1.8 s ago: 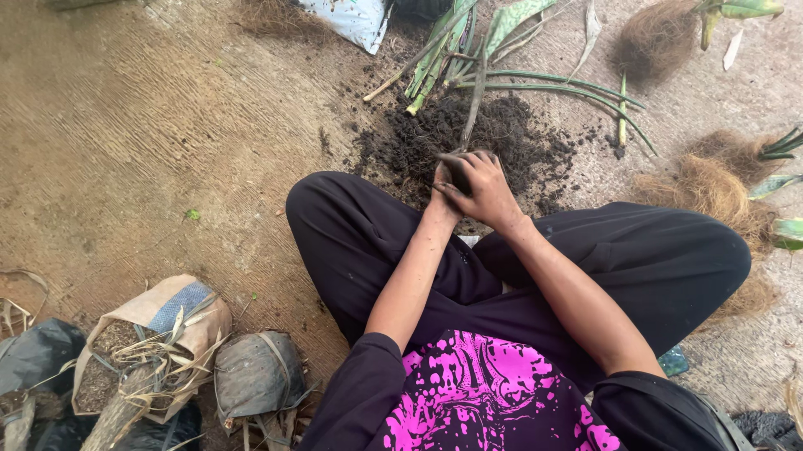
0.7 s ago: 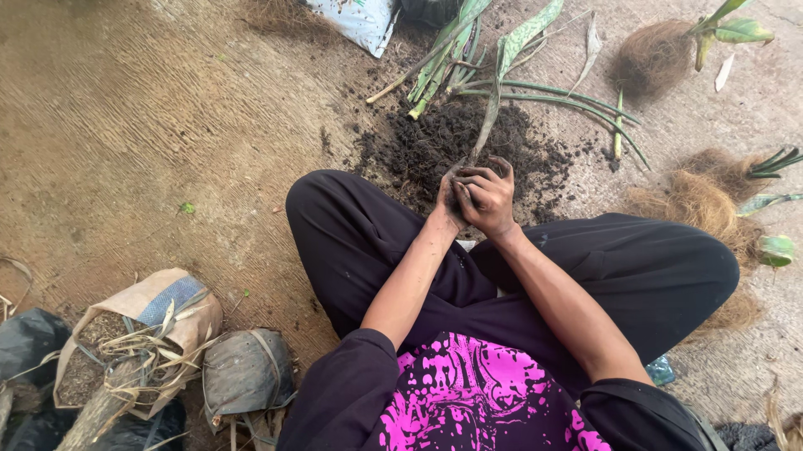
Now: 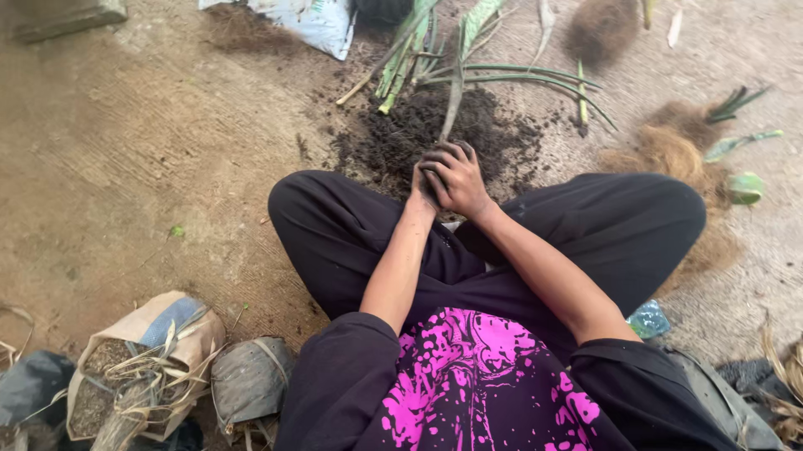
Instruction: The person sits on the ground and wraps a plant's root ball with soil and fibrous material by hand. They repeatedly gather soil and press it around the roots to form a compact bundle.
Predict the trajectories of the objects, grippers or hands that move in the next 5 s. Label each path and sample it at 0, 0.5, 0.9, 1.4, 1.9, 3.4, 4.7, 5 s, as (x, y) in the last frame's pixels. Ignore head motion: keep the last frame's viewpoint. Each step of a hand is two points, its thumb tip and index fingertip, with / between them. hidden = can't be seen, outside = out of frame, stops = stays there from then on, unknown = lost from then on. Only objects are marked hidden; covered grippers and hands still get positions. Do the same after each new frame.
snake plant leaf with soil root ball: (439, 163) (448, 174) (458, 167) (458, 175) (451, 174) (428, 165) (429, 168) (436, 168)
left hand: (430, 154)/(450, 148) (423, 142)/(423, 141) (437, 149)/(455, 148) (447, 155)/(458, 156) (436, 159)/(452, 154) (411, 151)/(425, 151) (414, 151)/(427, 153) (421, 150)/(436, 153)
right hand: (430, 175)/(428, 161) (453, 162)/(444, 160) (427, 182)/(449, 156) (383, 393)/(339, 365) (402, 255)/(375, 229) (460, 144)/(485, 108) (478, 134)/(477, 128) (476, 136)/(467, 140)

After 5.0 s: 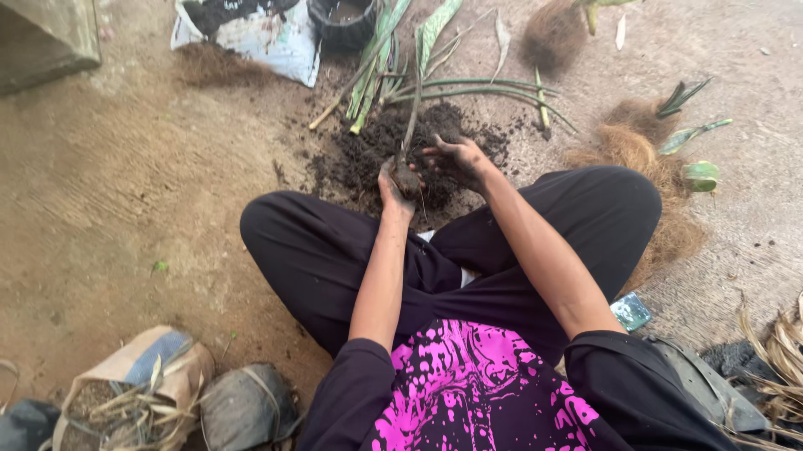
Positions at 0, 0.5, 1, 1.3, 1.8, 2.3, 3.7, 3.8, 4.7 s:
snake plant leaf with soil root ball: (405, 175) (415, 181) (413, 177) (413, 175) (414, 173) (414, 173) (425, 169) (426, 168) (411, 176)
left hand: (389, 159)/(403, 161) (400, 162)/(413, 163) (401, 158)/(412, 160) (394, 155)/(413, 158) (387, 157)/(414, 156) (397, 151)/(414, 148) (408, 157)/(409, 150) (405, 156)/(413, 154) (401, 159)/(411, 156)
right hand: (437, 140)/(430, 145) (444, 122)/(444, 123) (444, 111)/(450, 137) (450, 106)/(441, 127) (446, 108)/(437, 116) (410, 160)/(410, 155) (419, 152)/(423, 177) (418, 150)/(425, 177) (396, 190)/(396, 170)

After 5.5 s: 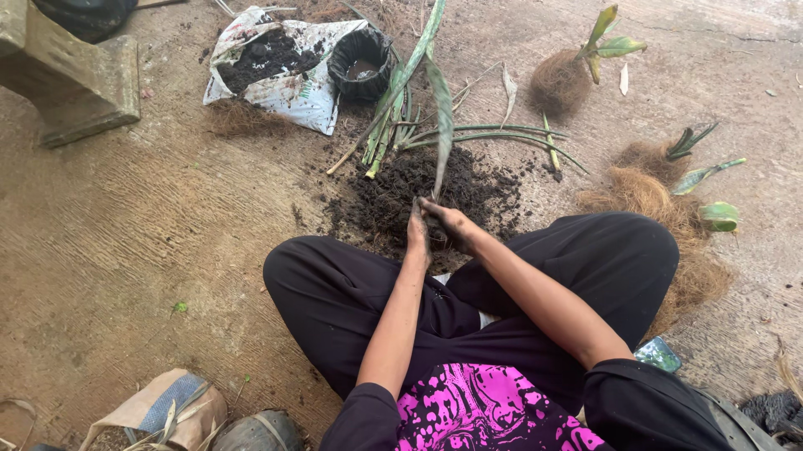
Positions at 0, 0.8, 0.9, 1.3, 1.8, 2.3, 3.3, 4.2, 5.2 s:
left hand: (413, 203)/(426, 201) (405, 211)/(428, 209) (402, 211)/(424, 202) (407, 212)/(421, 198) (411, 209)/(428, 205) (417, 208)/(430, 209) (410, 206)/(402, 210) (401, 203)/(429, 199) (418, 207)/(430, 202)
right hand: (424, 201)/(420, 214) (418, 207)/(422, 221) (410, 217)/(429, 216) (399, 237)/(400, 218) (408, 225)/(409, 217) (413, 217)/(415, 205) (430, 215)/(423, 223) (416, 211)/(430, 200) (414, 224)/(411, 220)

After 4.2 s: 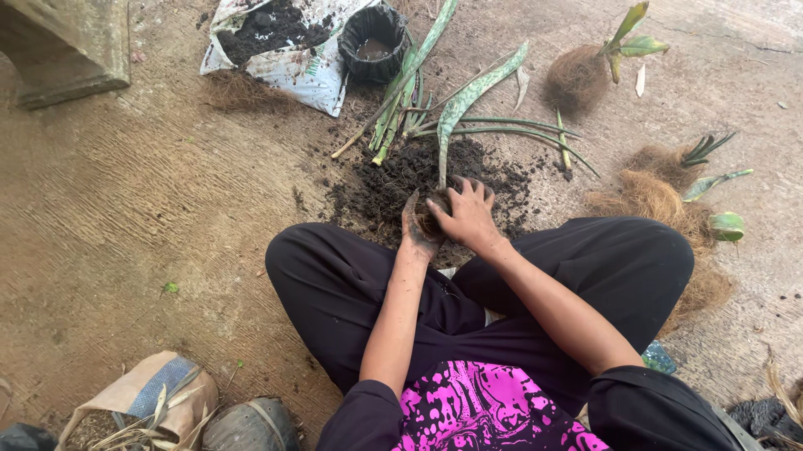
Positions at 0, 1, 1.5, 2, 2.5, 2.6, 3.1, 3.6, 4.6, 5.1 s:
snake plant leaf with soil root ball: (438, 209) (439, 216) (449, 201) (455, 205) (445, 199) (447, 198) (457, 204) (448, 193) (452, 183) (459, 181)
left hand: (412, 196)/(441, 193) (429, 201)/(442, 196) (430, 180)/(442, 176) (440, 183)/(440, 181) (430, 187)/(448, 191) (431, 187)/(446, 194) (447, 185)/(440, 172) (429, 179)/(457, 186) (434, 168)/(457, 169) (431, 165)/(466, 170)
right hand: (431, 207)/(444, 194) (431, 221)/(428, 217) (444, 186)/(431, 195) (452, 189)/(453, 207) (447, 181)/(466, 171) (460, 171)/(471, 173) (456, 184)/(450, 209) (447, 186)/(464, 168) (451, 183)/(459, 161) (454, 180)/(457, 166)

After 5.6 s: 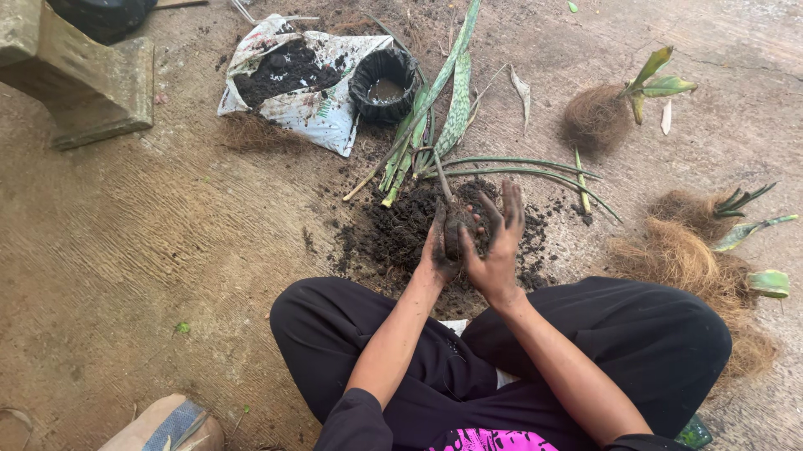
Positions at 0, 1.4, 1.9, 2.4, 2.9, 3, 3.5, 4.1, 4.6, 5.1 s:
snake plant leaf with soil root ball: (458, 227) (460, 229) (457, 229) (447, 219) (473, 221) (474, 220) (461, 223) (468, 219) (463, 217) (462, 210)
left hand: (442, 206)/(468, 208) (425, 208)/(449, 210) (440, 217)/(460, 212) (435, 205)/(450, 206) (422, 199)/(461, 196) (431, 199)/(454, 198) (451, 204)/(472, 202) (461, 204)/(468, 198) (448, 198)/(465, 205) (443, 196)/(457, 190)
right hand: (462, 228)/(481, 197) (469, 217)/(470, 205) (465, 212)/(480, 188) (460, 210)/(455, 199) (463, 213)/(473, 196) (471, 210)/(477, 198) (467, 209)/(482, 187) (482, 197)/(491, 187) (480, 200)/(468, 198) (467, 197)/(465, 203)

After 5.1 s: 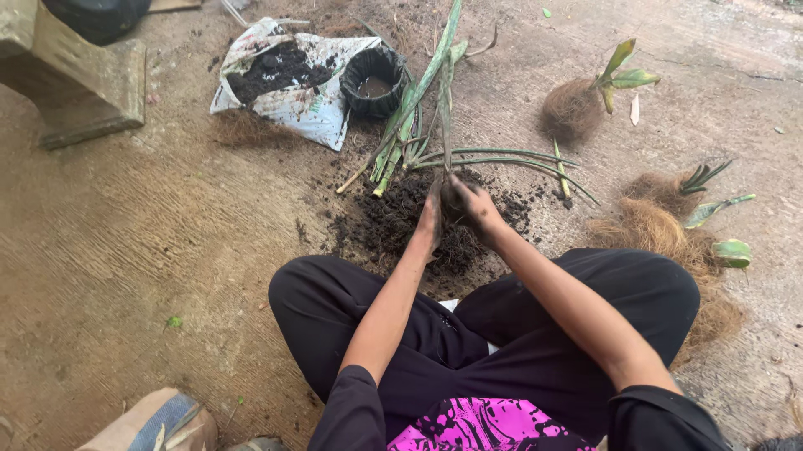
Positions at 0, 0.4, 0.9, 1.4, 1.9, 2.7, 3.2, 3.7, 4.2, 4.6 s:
right hand: (456, 181)/(453, 191) (448, 191)/(444, 194) (445, 193)/(462, 189) (434, 201)/(455, 166) (452, 192)/(448, 181) (450, 195)/(451, 192) (439, 198)/(444, 178) (443, 193)/(448, 185) (450, 194)/(448, 183) (462, 194)/(477, 188)

